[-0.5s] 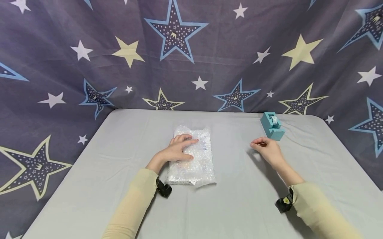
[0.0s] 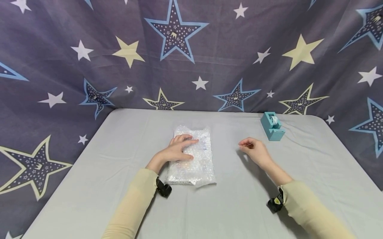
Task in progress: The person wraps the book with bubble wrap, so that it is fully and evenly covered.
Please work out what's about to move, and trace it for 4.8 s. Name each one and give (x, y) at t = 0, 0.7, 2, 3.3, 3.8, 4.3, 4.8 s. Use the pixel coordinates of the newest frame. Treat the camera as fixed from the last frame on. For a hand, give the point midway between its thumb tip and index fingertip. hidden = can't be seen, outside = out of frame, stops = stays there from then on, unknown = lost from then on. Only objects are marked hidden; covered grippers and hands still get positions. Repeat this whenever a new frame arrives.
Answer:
piece of clear tape: (239, 146) (225, 148) (203, 147) stops
right hand: (236, 146) (221, 146) (200, 148) stops

